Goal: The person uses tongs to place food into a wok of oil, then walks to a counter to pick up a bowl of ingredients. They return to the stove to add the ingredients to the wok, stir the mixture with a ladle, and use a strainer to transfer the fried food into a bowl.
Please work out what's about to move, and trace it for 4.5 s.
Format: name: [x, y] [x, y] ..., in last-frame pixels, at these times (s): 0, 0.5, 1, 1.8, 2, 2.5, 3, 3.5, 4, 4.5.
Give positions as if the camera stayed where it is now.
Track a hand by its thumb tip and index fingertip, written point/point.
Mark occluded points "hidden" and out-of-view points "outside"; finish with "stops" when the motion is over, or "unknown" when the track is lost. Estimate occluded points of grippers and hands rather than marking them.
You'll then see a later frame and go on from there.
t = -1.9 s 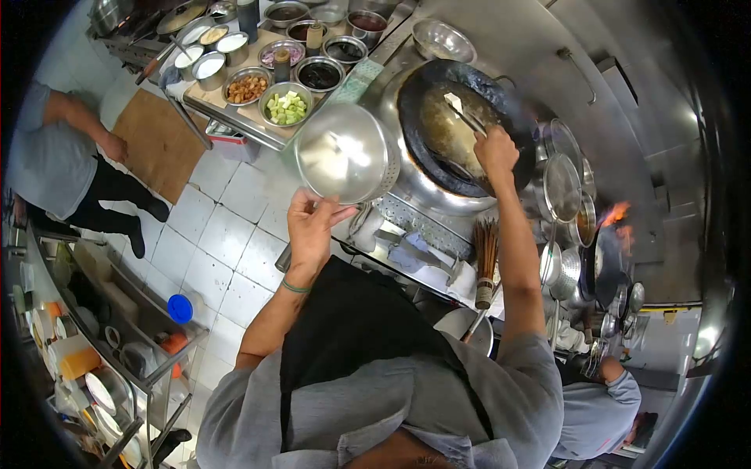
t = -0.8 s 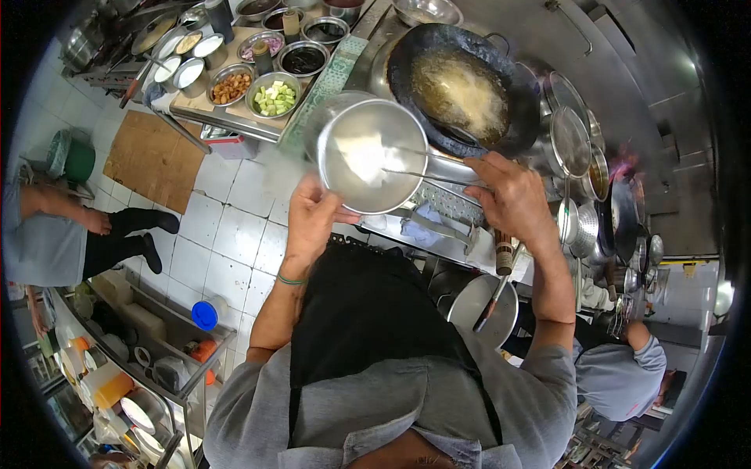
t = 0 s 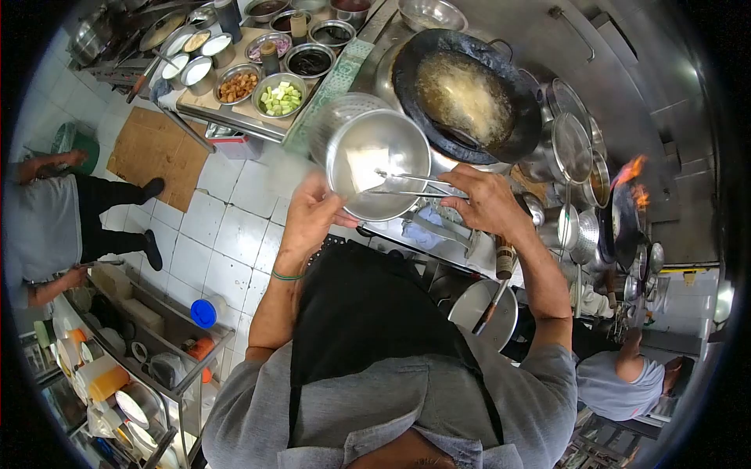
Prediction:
metal tongs: [422, 186] [424, 184] [489, 127] [419, 184] [412, 179] [444, 134] [519, 114] [522, 211] [526, 255] [520, 403]
small steel mixing bowl: [378, 165] [370, 143] [368, 148] [370, 131] [383, 134] [361, 126] [339, 131] [334, 160] [399, 191] [493, 340]
white tofu piece: [368, 165] [369, 167] [455, 105] hidden hidden hidden hidden hidden hidden hidden
white tofu piece: hidden hidden [365, 164] [357, 139] [368, 134] [416, 89] [497, 98] hidden hidden hidden
left hand: [346, 193]/[338, 193] [347, 175]/[341, 174] [344, 182]/[338, 182] [358, 179]/[349, 182] [368, 184]/[359, 187] [348, 169]/[340, 173] [327, 174]/[318, 182] [306, 181]/[299, 183] [372, 182]/[366, 180] [471, 307]/[473, 302]
right hand: [447, 204]/[444, 178] [450, 202]/[446, 181] [504, 141]/[506, 130] [437, 202]/[445, 181] [420, 200]/[430, 180] [458, 177]/[465, 163] [527, 129]/[536, 130] [519, 232]/[505, 238] [520, 280]/[499, 281] [501, 418]/[498, 406]

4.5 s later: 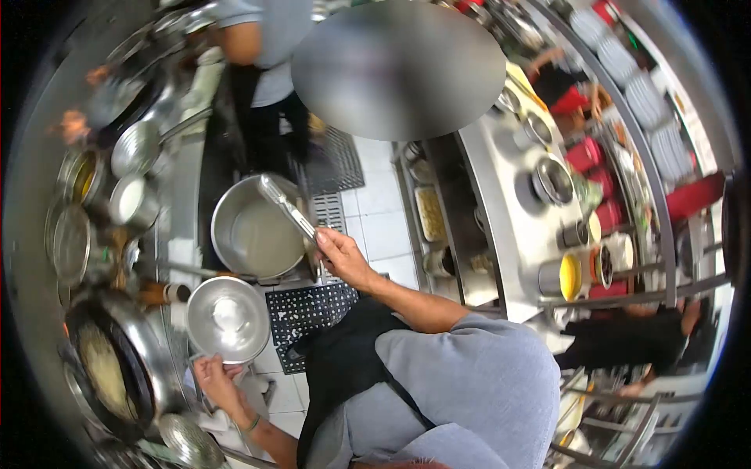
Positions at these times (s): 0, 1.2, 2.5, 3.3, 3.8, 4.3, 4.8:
metal tongs: [292, 211] [511, 204] [292, 327] [321, 280] [292, 305] [283, 335] [281, 338]
small steel mixing bowl: [228, 320] [560, 230] stops
steel bowl of flour-coated food: hidden [563, 193] [499, 101] [516, 205] [526, 245] stops
left hand: [215, 356]/[211, 357] [519, 225]/[514, 224] [307, 329]/[307, 331] [334, 290]/[334, 293] [307, 313]/[308, 316] [300, 339]/[300, 338] [300, 337]/[304, 337]
right hand: [321, 235]/[308, 242] [524, 226]/[521, 219] [495, 114]/[504, 108] [519, 226]/[529, 228] [521, 271]/[531, 270] [517, 262]/[526, 267] [431, 285]/[439, 272]

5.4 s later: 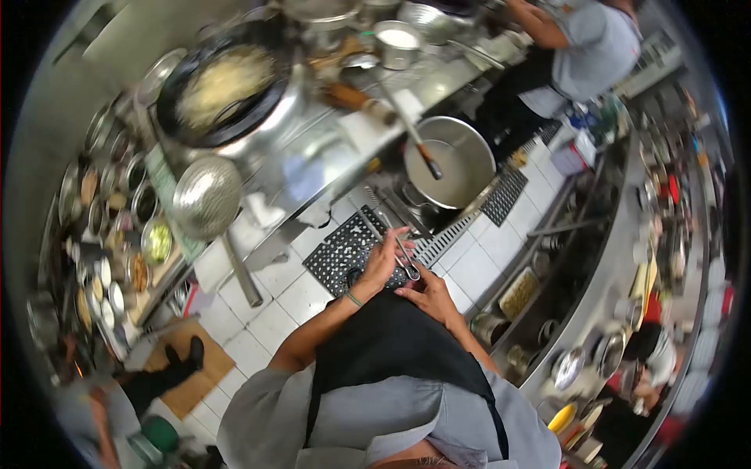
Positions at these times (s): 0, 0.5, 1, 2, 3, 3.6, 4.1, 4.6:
metal tongs: [390, 239] [373, 212] [433, 112] [463, 181] [416, 211] hidden hidden hidden
left hand: [388, 230]/[407, 231] [385, 241]/[390, 226] [344, 246]/[333, 242] [375, 90]/[348, 95] [349, 137]/[341, 136] [112, 196]/[135, 203] [37, 283]/[64, 318] [83, 317]/[112, 324]
right hand: [400, 291]/[409, 264] [390, 253]/[393, 239] [444, 147]/[447, 147] [466, 208]/[468, 214] [439, 218]/[441, 216] [400, 214]/[403, 210] [413, 76]/[398, 79] [363, 33]/[346, 39]

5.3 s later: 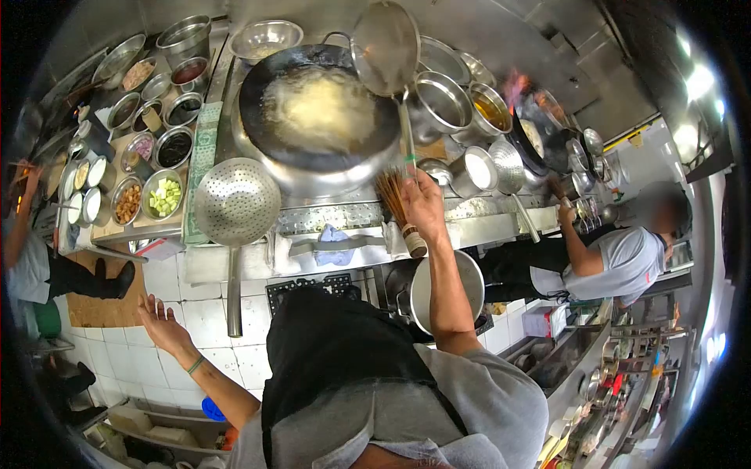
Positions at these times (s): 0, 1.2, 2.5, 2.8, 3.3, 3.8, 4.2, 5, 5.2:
mesh strainer with green-banded handle: [386, 48] [461, 3] [366, 77] [336, 102] [339, 95] [353, 76] [356, 46] [454, 83] [443, 92]
left hand: [138, 308]/[141, 295] [239, 361]/[241, 359] [276, 363]/[278, 368] [276, 363]/[280, 369] [271, 352]/[275, 354] [276, 352]/[280, 354] [275, 354]/[277, 357] [275, 349]/[274, 349] [266, 354]/[264, 349]
right hand: [405, 180]/[402, 168] [457, 39]/[456, 37] [418, 169]/[412, 163] [415, 178]/[403, 172] [413, 183]/[403, 173] [414, 177]/[409, 171] [435, 175]/[431, 160] [458, 165]/[454, 153] [449, 174]/[427, 162]

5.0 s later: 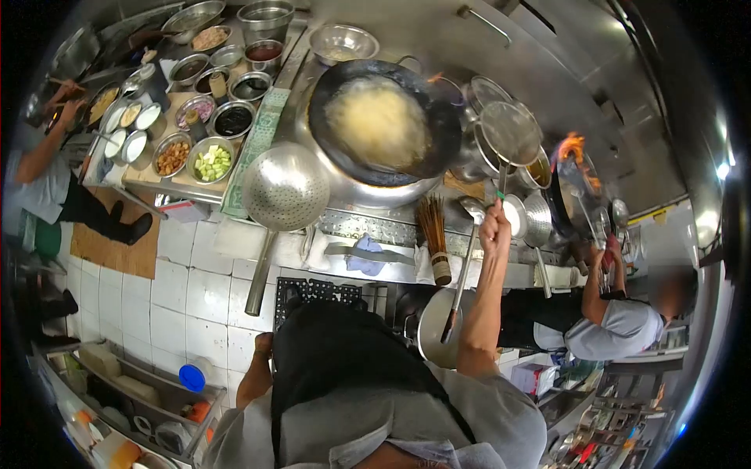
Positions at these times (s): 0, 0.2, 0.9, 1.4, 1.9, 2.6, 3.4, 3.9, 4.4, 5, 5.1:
left hand: [275, 338]/[273, 337] [264, 341]/[263, 336] [258, 319]/[258, 321] [258, 320]/[256, 323] [256, 319]/[255, 320] [247, 310]/[249, 313] [407, 159]/[397, 154] [395, 171]/[390, 175] [399, 171]/[392, 172] [399, 166]/[380, 154] [399, 166]/[380, 153]
right hand: [499, 208]/[497, 197] [489, 215]/[472, 200] [372, 313]/[375, 316] [372, 327]/[374, 327] [368, 338]/[370, 336] [365, 345]/[365, 343] [368, 343]/[367, 343] [368, 350]/[367, 349] [370, 352]/[366, 350] [343, 396]/[342, 394] [343, 399]/[341, 398]

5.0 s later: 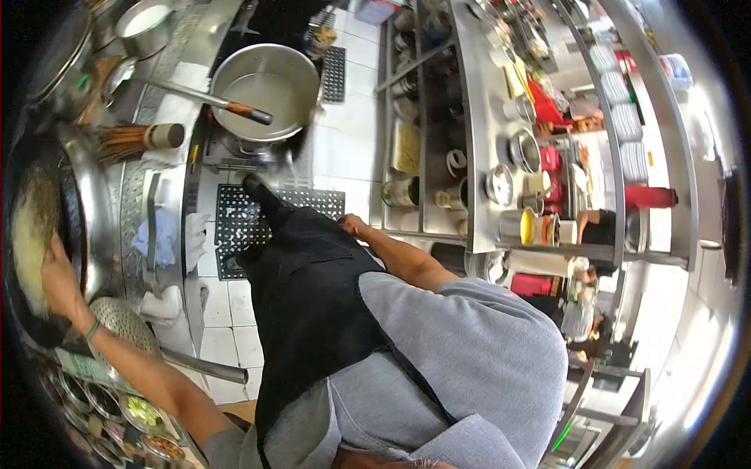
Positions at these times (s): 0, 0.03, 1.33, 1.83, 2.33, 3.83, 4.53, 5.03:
clear glass mug: hidden hidden hidden hidden hidden [626, 239] [504, 176] [425, 197]
black wok: [45, 240] [44, 240] hidden hidden hidden [33, 238] [35, 213] [26, 240]

